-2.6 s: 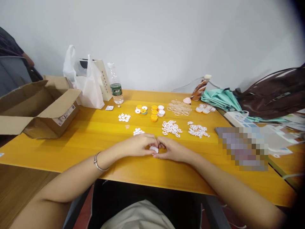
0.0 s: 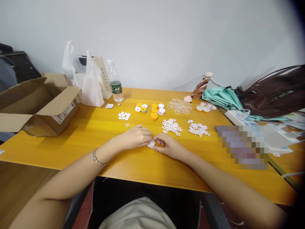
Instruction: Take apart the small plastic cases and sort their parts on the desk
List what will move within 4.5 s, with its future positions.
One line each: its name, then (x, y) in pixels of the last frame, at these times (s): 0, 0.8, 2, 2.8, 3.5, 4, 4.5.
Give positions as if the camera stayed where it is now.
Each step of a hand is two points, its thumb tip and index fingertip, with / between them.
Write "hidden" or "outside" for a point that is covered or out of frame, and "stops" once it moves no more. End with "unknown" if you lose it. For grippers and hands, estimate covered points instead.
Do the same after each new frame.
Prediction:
round white case with centre hole: (151, 144) (153, 145) (152, 144) (156, 139) (138, 109) stops
left hand: (152, 143)/(149, 141) (151, 143)/(149, 142) (127, 125)/(124, 125) (148, 136)/(152, 131) (133, 108)/(133, 110) (139, 110)/(139, 112) (157, 151)/(157, 147)
right hand: (152, 147)/(152, 143) (152, 147)/(155, 145) (153, 149)/(153, 144) (156, 144)/(156, 138) (157, 139)/(156, 136) (158, 138)/(156, 136) (202, 106)/(199, 108)

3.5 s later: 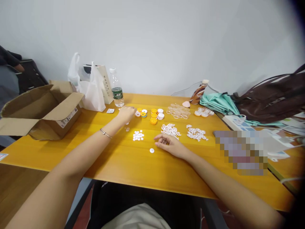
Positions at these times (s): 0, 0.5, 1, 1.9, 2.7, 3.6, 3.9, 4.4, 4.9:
round white case shell: hidden hidden hidden (209, 112) (162, 127) (152, 146) (153, 147) stops
clear plastic lid: hidden hidden hidden (209, 111) (163, 125) (153, 144) (154, 146) stops
left hand: (133, 113)/(133, 115) (138, 115)/(138, 117) (156, 155)/(156, 151) (139, 127)/(141, 129) (118, 122)/(120, 122) (156, 158)/(149, 147) (156, 155)/(149, 150) (155, 158)/(153, 150) (154, 158)/(155, 148)
right hand: (155, 143)/(154, 140) (156, 142)/(155, 140) (199, 112)/(196, 114) (204, 112)/(211, 110) (161, 127)/(163, 121) (149, 148)/(154, 143) (149, 149)/(155, 146) (152, 155)/(152, 138) (152, 154)/(153, 140)

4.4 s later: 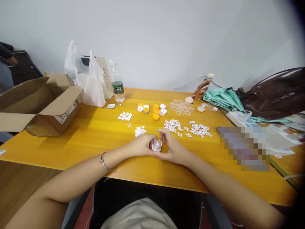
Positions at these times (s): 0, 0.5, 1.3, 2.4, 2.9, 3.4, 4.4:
clear plastic lid: (157, 144) (158, 145) (157, 145) (160, 146) (179, 120) (175, 108) hidden
right hand: (156, 152)/(156, 134) (156, 150)/(157, 136) (155, 150)/(155, 140) (157, 149)/(156, 142) (173, 124)/(177, 117) (172, 110)/(173, 106) (181, 132)/(179, 132)

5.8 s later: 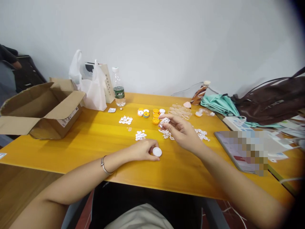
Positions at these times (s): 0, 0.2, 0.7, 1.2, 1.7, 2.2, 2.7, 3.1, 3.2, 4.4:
white perforated plastic insert: (165, 122) (164, 124) (161, 134) (158, 136) (158, 135) (159, 135) (159, 138) (157, 137) (153, 132) (159, 139)
left hand: (160, 160)/(158, 151) (159, 163)/(160, 151) (158, 137)/(157, 134) (158, 136)/(156, 135) (157, 135)/(156, 136) (156, 135)/(156, 137) (158, 143)/(160, 136) (158, 141)/(158, 136) (155, 136)/(155, 133) (158, 138)/(156, 140)
right hand: (163, 122)/(158, 118) (162, 126)/(160, 118) (157, 140)/(162, 134) (159, 135)/(161, 137) (160, 132)/(159, 133) (157, 140)/(159, 136) (160, 143)/(161, 140) (161, 145)/(160, 143) (160, 145)/(160, 145) (160, 138)/(160, 139)

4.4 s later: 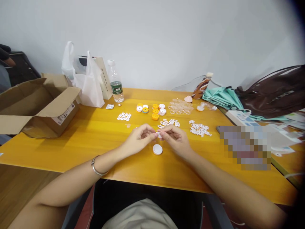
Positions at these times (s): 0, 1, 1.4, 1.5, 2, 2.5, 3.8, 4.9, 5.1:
white perforated plastic insert: (159, 135) (161, 141) (158, 136) (158, 135) (153, 130) (153, 131) hidden hidden hidden
left hand: (158, 135)/(156, 136) (159, 138)/(155, 147) (156, 134)/(154, 143) (155, 134)/(152, 141) (150, 129)/(147, 138) (150, 129)/(148, 137) (156, 136)/(154, 146) (160, 156)/(160, 147) (160, 155)/(160, 147)
right hand: (160, 134)/(160, 135) (164, 136)/(160, 133) (159, 134)/(159, 134) (159, 133)/(158, 134) (170, 123)/(168, 122) (173, 122)/(172, 125) (165, 123)/(164, 124) (203, 123)/(206, 124) (187, 123)/(191, 122)

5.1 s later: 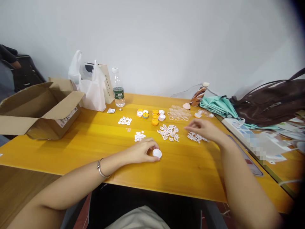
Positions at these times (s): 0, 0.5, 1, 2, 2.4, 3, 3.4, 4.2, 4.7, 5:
round white case shell: (157, 153) (158, 153) (158, 152) (161, 122) stops
left hand: (159, 160)/(159, 152) (161, 161)/(159, 152) (159, 159)/(159, 150) (159, 159)/(160, 145) (159, 159)/(160, 145) (159, 160)/(160, 150) (159, 156)/(155, 155) (154, 154)/(154, 155) (140, 131)/(141, 134) (146, 135)/(147, 136)
right hand: (185, 129)/(189, 129) (158, 161)/(158, 152) (159, 157)/(156, 145) (160, 124)/(162, 124) (163, 128)/(163, 124) (160, 159)/(157, 148) (157, 159)/(160, 154) stops

